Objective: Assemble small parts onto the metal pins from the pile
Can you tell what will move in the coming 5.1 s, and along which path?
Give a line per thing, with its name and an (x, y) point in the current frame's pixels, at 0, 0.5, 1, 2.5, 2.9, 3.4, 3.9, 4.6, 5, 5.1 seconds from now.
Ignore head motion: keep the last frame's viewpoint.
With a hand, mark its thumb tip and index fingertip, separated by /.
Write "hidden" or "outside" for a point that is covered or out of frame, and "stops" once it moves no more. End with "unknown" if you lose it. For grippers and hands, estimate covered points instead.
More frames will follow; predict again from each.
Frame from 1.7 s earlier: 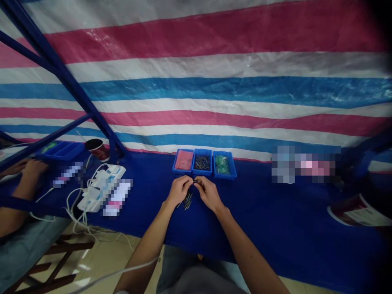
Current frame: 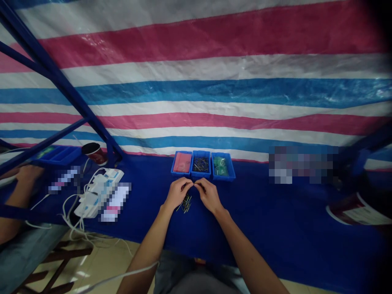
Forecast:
thin metal pin: (194, 184) (194, 184) (194, 183) (194, 183) (194, 183) (203, 176) hidden hidden hidden hidden
thin metal pin: hidden hidden hidden hidden hidden hidden hidden (189, 196) (191, 191) (192, 187)
left hand: (192, 183)/(194, 186) (194, 184)/(194, 185) (192, 183)/(194, 185) (190, 181)/(191, 186) (191, 182)/(192, 184) (186, 178)/(187, 180) (184, 177)/(186, 179) (185, 178)/(187, 179) (188, 180)/(190, 181) (190, 182)/(191, 181)
right hand: (197, 184)/(194, 186) (197, 183)/(196, 188) (198, 183)/(195, 185) (198, 182)/(197, 188) (198, 182)/(196, 186) (207, 179)/(205, 178) (199, 179)/(196, 176) (192, 195)/(190, 197) (195, 188)/(194, 191) (197, 186)/(195, 188)

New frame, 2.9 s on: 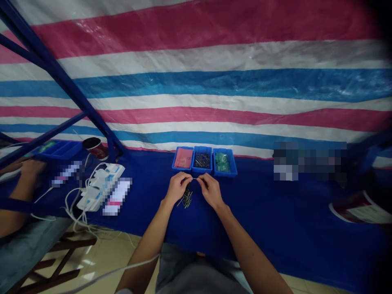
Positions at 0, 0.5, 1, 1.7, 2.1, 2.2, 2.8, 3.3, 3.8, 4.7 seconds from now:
thin metal pin: (195, 179) (204, 173) hidden hidden hidden hidden hidden hidden hidden hidden
thin metal pin: hidden hidden hidden (190, 192) (192, 188) (193, 184) (194, 180) stops
left hand: (192, 178)/(193, 181) (187, 174)/(188, 176) (185, 173)/(187, 175) (186, 174)/(188, 175) (189, 177)/(191, 177) (191, 178)/(193, 177) (194, 181)/(195, 182) stops
right hand: (199, 179)/(197, 182) (208, 175)/(206, 174) (200, 175)/(197, 173) (193, 191)/(190, 193) (196, 184)/(195, 187) (198, 182)/(196, 185) (198, 180)/(195, 181) (197, 181)/(195, 182) (197, 180)/(198, 187) (198, 180)/(197, 185)

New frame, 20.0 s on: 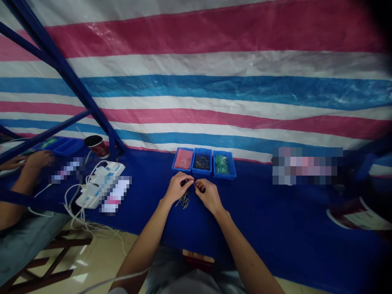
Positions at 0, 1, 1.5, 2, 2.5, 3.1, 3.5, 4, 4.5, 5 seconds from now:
right hand: (197, 187)/(195, 185) (199, 183)/(195, 184) (200, 182)/(197, 185) (200, 182)/(198, 181) (199, 182)/(197, 185) (200, 181)/(201, 190) (199, 183)/(195, 182) (199, 182)/(197, 188) (200, 181)/(200, 190) (201, 181)/(197, 182)

